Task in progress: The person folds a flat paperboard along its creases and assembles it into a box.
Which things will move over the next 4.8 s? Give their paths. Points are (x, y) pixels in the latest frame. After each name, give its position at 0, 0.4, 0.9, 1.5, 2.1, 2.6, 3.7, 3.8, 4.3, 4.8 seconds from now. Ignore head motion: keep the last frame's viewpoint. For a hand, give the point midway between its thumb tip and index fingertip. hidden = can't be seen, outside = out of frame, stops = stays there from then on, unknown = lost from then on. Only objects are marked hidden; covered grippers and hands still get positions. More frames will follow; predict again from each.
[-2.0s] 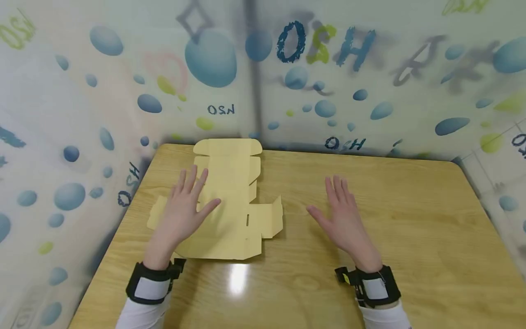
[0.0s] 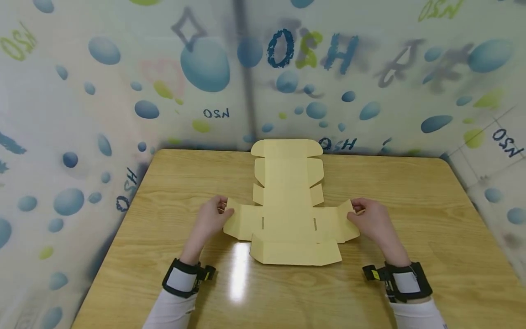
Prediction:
tan die-cut paperboard box blank: (288, 199) (288, 200) (289, 200) (290, 202) (290, 204) (289, 207) (299, 219) stops
left hand: (237, 206) (236, 194) (246, 165) (264, 144) (266, 148) (258, 154) (245, 181) (244, 175) (251, 165) (260, 168)
right hand: (356, 209) (358, 208) (359, 208) (362, 206) (361, 209) (359, 208) (349, 163) (355, 160) (375, 181) (375, 212)

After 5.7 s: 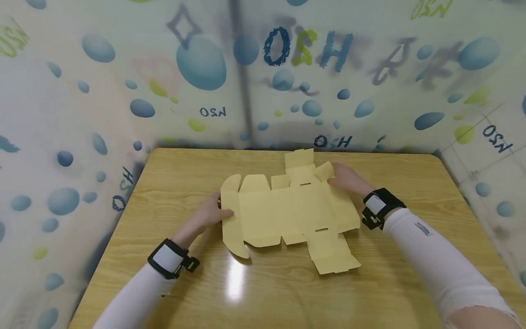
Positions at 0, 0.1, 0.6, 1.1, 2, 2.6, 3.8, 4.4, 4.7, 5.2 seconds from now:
tan die-cut paperboard box blank: (288, 212) (286, 212) (284, 210) (284, 211) (286, 213) (286, 213) (288, 214) (288, 214) (291, 219) (294, 224)
left hand: (236, 206) (235, 209) (225, 193) (236, 171) (259, 186) (256, 213) (245, 153) (260, 162) (256, 172) (248, 186)
right hand: (335, 174) (333, 172) (330, 163) (342, 168) (346, 195) (328, 168) (372, 173) (364, 197) (358, 202) (352, 193)

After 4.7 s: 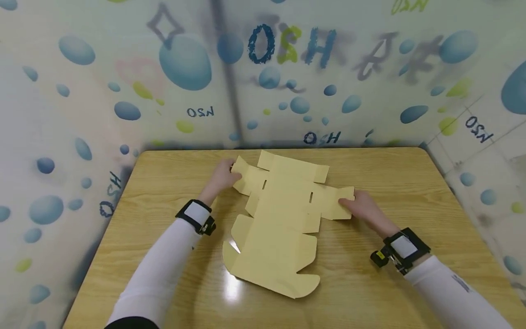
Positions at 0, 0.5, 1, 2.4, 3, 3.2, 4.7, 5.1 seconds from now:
tan die-cut paperboard box blank: (283, 217) (285, 221) (285, 222) (284, 223) (284, 224) (284, 224) (278, 230) (278, 229)
left hand: (246, 171) (238, 186) (236, 189) (237, 186) (237, 185) (238, 184) (263, 174) (267, 175)
right hand: (347, 197) (341, 188) (338, 182) (285, 161) (289, 166) (290, 169) (289, 176) (289, 175)

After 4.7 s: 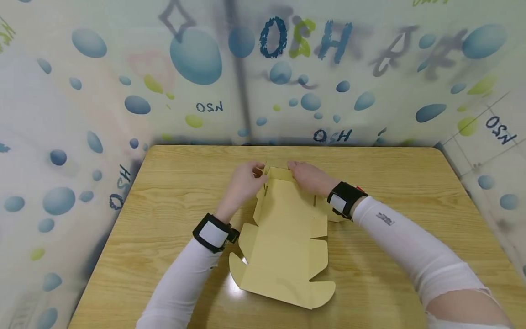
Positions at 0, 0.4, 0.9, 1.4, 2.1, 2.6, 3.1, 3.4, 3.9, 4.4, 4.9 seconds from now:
left hand: (272, 172) (276, 173) (277, 160) (273, 159) (275, 179) stops
right hand: (298, 174) (298, 173) (298, 174) (298, 173) (298, 174) (298, 173) (298, 173) (298, 174) (299, 166) (327, 163) (343, 169)

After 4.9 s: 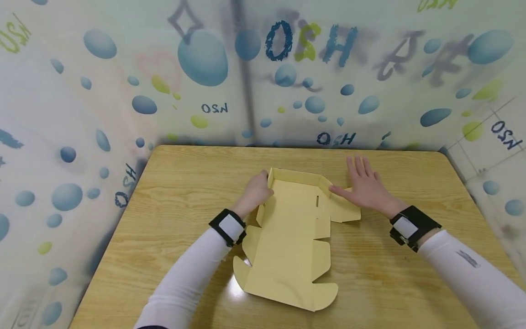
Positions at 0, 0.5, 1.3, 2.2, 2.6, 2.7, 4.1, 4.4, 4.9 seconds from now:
right hand: (346, 173) (358, 183) (355, 189) (340, 177) stops

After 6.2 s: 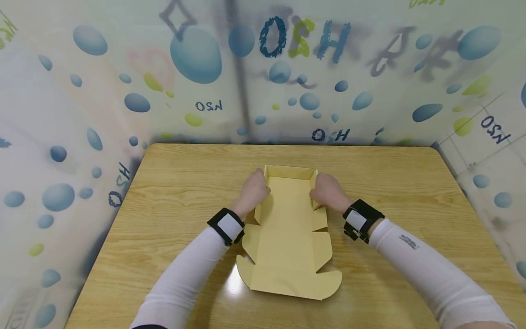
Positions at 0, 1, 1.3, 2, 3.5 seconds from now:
tan die-cut paperboard box blank: (287, 223) (288, 223) (288, 223) (289, 224) (298, 230)
left hand: (268, 179) (269, 182) (269, 182) (279, 166) (283, 178)
right hand: (324, 194) (319, 193) (319, 187) (314, 164) (334, 208)

